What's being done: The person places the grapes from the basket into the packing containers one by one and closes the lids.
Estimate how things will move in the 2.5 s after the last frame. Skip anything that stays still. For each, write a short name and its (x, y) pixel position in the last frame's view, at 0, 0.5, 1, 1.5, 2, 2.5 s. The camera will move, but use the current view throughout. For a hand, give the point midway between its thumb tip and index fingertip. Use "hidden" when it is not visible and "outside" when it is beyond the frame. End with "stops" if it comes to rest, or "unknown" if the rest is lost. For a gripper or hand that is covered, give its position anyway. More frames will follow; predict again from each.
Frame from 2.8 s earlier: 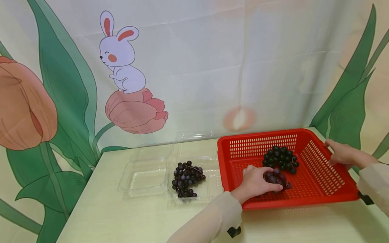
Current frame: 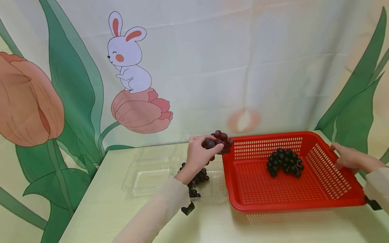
bunch of red grapes: (218, 143) (206, 152) (206, 163) (209, 167) (213, 172) (214, 175)
left hand: (212, 141) (202, 149) (203, 158) (204, 162) (210, 168) (210, 173)

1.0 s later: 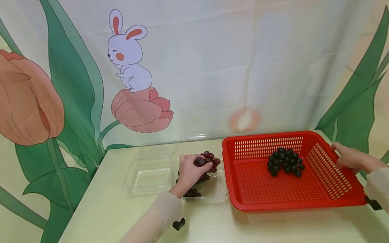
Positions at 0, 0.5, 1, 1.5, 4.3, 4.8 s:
bunch of red grapes: (207, 162) (210, 166) (214, 171) (215, 175) (208, 184) (208, 184)
red plastic basket: (289, 171) (289, 171) (289, 171) (289, 171) (296, 165) (297, 165)
left hand: (203, 158) (205, 161) (210, 167) (210, 172) (232, 171) unknown

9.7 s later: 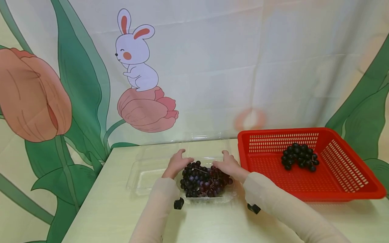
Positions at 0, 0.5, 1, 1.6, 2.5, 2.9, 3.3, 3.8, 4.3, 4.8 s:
left hand: (186, 150) (180, 150) (177, 150) (177, 151) (176, 151) (177, 150) (176, 146) (175, 146) (175, 147) (174, 149)
right hand: (211, 152) (212, 152) (212, 152) (212, 152) (212, 151) (216, 149) (217, 145) (219, 143) stops

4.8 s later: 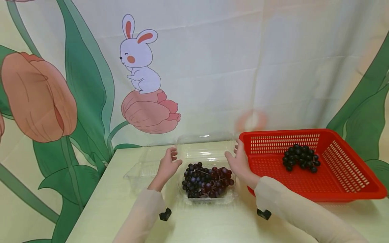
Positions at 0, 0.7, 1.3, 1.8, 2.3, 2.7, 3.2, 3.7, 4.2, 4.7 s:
left hand: (177, 150) (176, 154) (178, 161) (178, 167) (177, 174) (176, 178) (175, 176) (173, 177) stops
right hand: (223, 142) (222, 145) (221, 152) (219, 160) (219, 168) (220, 172) (220, 175) unknown

